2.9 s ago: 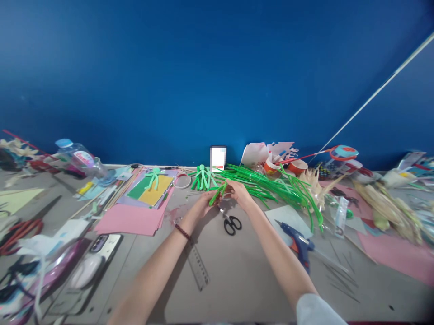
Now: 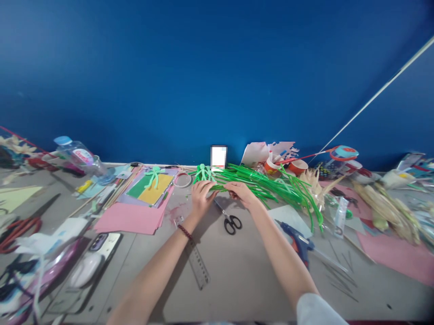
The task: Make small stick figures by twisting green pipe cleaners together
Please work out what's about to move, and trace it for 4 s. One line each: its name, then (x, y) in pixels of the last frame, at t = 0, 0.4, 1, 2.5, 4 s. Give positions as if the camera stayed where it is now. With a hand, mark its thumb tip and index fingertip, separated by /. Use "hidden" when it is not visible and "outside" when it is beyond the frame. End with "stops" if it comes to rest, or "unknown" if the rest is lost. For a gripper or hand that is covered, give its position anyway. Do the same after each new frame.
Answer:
left hand: (217, 190)/(216, 184) (217, 191)/(218, 188) (223, 198)/(225, 188) (223, 197)/(223, 193) (223, 192)/(221, 191)
right hand: (223, 186)/(225, 190) (224, 188)/(225, 191) (232, 180)/(233, 176) (225, 185)/(230, 185) (226, 192)/(226, 193)

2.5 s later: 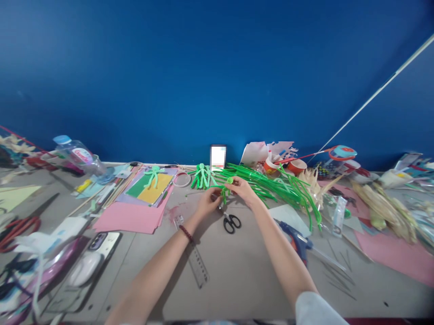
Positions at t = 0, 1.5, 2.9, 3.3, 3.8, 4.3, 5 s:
left hand: (223, 197)/(223, 193) (222, 192)/(221, 190) (223, 192)/(219, 192) (222, 192)/(219, 193) (220, 190)/(220, 190) (216, 186)/(219, 191) (220, 190)/(221, 190)

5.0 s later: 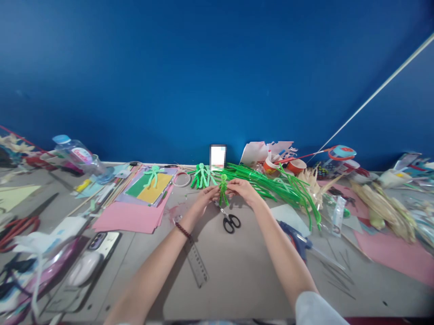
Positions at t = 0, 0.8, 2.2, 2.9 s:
right hand: (224, 186)/(228, 186) (228, 181)/(227, 175) (232, 177)/(228, 175) (223, 194)/(223, 193)

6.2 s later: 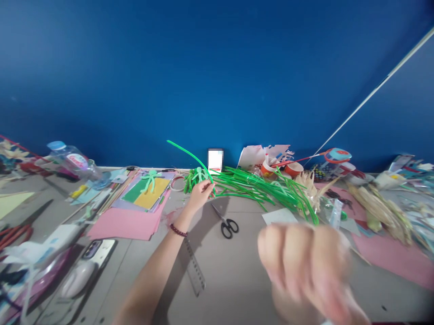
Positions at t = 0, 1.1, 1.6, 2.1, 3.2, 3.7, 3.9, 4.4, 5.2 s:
long green pipe cleaner: (194, 157) (230, 183) (224, 179) (214, 209) (213, 223) (216, 220) stops
left hand: (216, 184)/(216, 190) (207, 189)/(208, 188) (194, 178)/(195, 176) (210, 183)/(210, 182) (219, 189)/(218, 190) (219, 190)/(219, 191) (219, 189)/(219, 191) (217, 186)/(218, 190) (220, 189)/(219, 190)

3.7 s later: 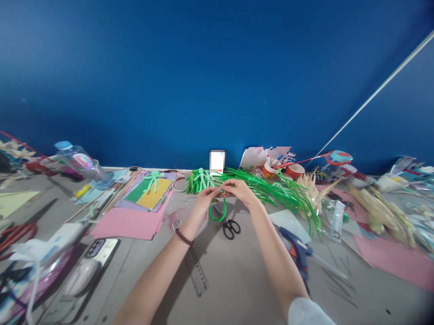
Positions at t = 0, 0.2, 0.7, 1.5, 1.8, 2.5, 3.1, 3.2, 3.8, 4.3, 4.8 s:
left hand: (222, 190)/(221, 191) (221, 189)/(221, 192) (220, 187)/(220, 190) (222, 189)/(221, 191) (223, 190)/(223, 191) (223, 190)/(222, 193) (222, 190)/(224, 195) (223, 190)/(223, 198) (226, 191)/(227, 199) (227, 193)/(229, 196) (224, 190)/(221, 191)

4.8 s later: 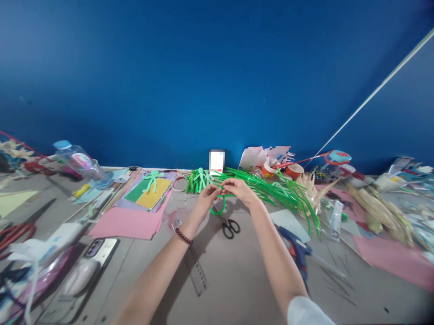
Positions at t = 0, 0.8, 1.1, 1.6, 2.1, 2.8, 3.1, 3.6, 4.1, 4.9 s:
long green pipe cleaner: (218, 213) (212, 220) (213, 222) (209, 218) (206, 216) (204, 218) (203, 217) (203, 216) (205, 218) (213, 221)
right hand: (222, 187)/(222, 185) (221, 187)/(221, 185) (221, 186)/(220, 185) (222, 185)/(219, 184) (219, 185)/(216, 183) (220, 185)/(214, 185) (220, 185)/(216, 184) (218, 185)/(214, 184) (217, 185)/(213, 184) (218, 185)/(217, 186)

